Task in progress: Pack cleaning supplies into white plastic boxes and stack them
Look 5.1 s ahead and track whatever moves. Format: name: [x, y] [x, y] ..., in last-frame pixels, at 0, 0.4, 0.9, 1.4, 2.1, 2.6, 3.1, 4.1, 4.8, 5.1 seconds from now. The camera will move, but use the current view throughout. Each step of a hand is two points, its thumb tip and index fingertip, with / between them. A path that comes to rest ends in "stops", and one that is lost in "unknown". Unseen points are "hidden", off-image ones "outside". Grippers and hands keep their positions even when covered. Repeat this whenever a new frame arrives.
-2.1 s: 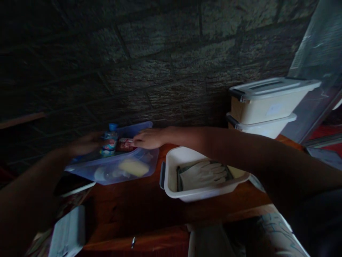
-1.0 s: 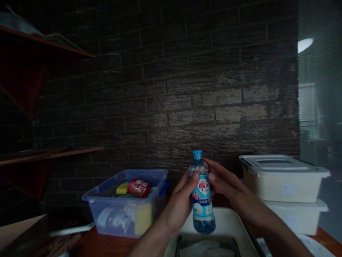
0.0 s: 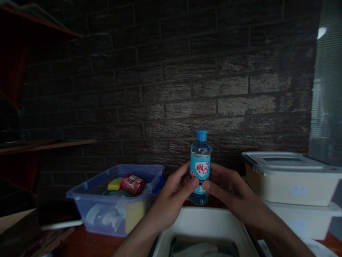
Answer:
left hand: [199, 178]/[201, 160] [198, 179]/[201, 161] [199, 183]/[197, 159] [199, 182]/[199, 161] [199, 181]/[198, 161] [199, 181]/[197, 161] [198, 179]/[199, 163] [203, 189]/[203, 162] [200, 187]/[202, 162] [201, 187]/[202, 163]

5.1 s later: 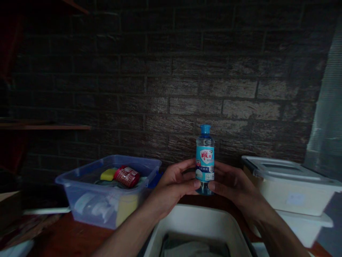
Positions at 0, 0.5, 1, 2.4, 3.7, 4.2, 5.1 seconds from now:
small detergent bottle with blue cap and label: [205, 161] [198, 165] [199, 161] [195, 165] stops
left hand: [205, 186]/[206, 161] [203, 176]/[203, 164] [196, 168]/[201, 159] [194, 167]/[199, 161] [199, 171]/[202, 160] [199, 172]/[201, 160] [200, 172]/[199, 158]
right hand: [210, 187]/[201, 162] [202, 191]/[196, 166] [203, 186]/[198, 164] [199, 192]/[196, 163] [197, 190]/[192, 173] stops

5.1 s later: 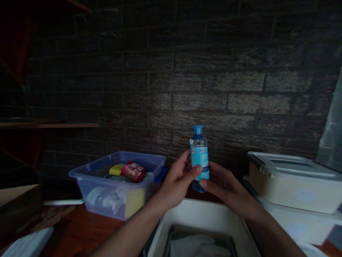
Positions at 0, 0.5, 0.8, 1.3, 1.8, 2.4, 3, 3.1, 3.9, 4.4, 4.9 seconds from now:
small detergent bottle with blue cap and label: [199, 159] [200, 161] [201, 161] [200, 161] [203, 161] [202, 160] [201, 159] [201, 159] [199, 158] [203, 163] [201, 166]
left hand: [205, 166]/[203, 153] [205, 166]/[204, 156] [203, 165]/[205, 154] [203, 166]/[206, 154] [199, 161]/[204, 150] [207, 170]/[208, 154] [204, 165]/[206, 153] [206, 167]/[206, 153] [204, 164]/[203, 152] [211, 176]/[206, 156] [204, 165]/[205, 156]
right hand: [201, 184]/[197, 166] [202, 184]/[196, 169] [202, 183]/[197, 171] [204, 181]/[197, 167] [208, 182]/[197, 164] [203, 185]/[197, 166] [203, 186]/[200, 165] [202, 186]/[200, 165] [201, 189]/[200, 165] [202, 189]/[196, 171] [202, 188]/[196, 178]

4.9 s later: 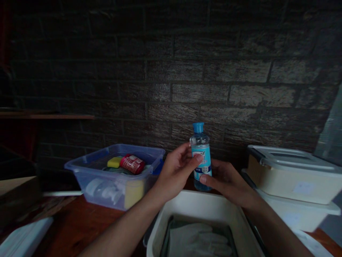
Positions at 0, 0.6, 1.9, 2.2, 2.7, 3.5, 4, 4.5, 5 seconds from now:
small detergent bottle with blue cap and label: [201, 158] [196, 153] [200, 165] [206, 172] [210, 179] [217, 195] [218, 197] stops
left hand: [205, 156]/[205, 147] [196, 148]/[196, 142] [205, 160]/[201, 144] [215, 174]/[210, 151] [225, 200]/[221, 165] [229, 214]/[242, 187] [226, 211]/[244, 191] [228, 217]/[242, 191] [232, 222]/[241, 193]
right hand: [201, 180]/[195, 170] [200, 182]/[199, 172] [200, 196]/[194, 181] [207, 205]/[195, 188] [204, 196]/[199, 181] [210, 194]/[194, 177] [210, 196]/[192, 179] [210, 199]/[199, 191] [210, 199]/[203, 194]

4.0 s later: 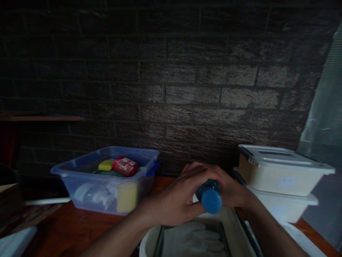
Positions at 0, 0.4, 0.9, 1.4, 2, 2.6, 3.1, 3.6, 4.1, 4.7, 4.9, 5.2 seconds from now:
small detergent bottle with blue cap and label: [208, 194] [208, 195] [208, 196] [209, 195] [209, 197] [210, 198] [209, 198] [207, 195] [204, 183] [201, 186] stops
left hand: [215, 207]/[231, 187] [217, 212]/[230, 187] [221, 216]/[229, 189] [223, 218]/[231, 189] [225, 218]/[235, 187] [225, 219]/[236, 187] [217, 214]/[234, 189] [223, 214]/[233, 188] [219, 203]/[220, 174] [219, 205]/[227, 183] [219, 207]/[226, 186] [220, 205]/[225, 184]
right hand: [202, 194]/[185, 179] [202, 197]/[191, 190] [202, 197]/[195, 192] unknown

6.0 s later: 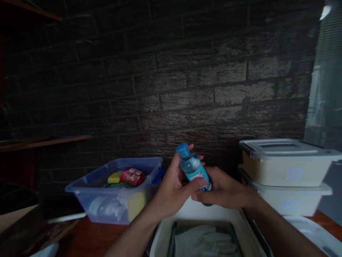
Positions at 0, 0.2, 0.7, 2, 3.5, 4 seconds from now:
small detergent bottle with blue cap and label: [195, 173] [196, 172] [194, 176] [185, 171] [205, 216] [207, 222]
left hand: [205, 182]/[193, 150] [203, 182]/[189, 147] [203, 185]/[192, 153] [179, 153]/[189, 157] [193, 232]/[195, 217] [191, 227]/[193, 223]
right hand: [196, 199]/[193, 190] [196, 199]/[191, 190] [191, 206]/[185, 193] [197, 185]/[190, 197] [223, 230]/[215, 210] [219, 243]/[210, 215]

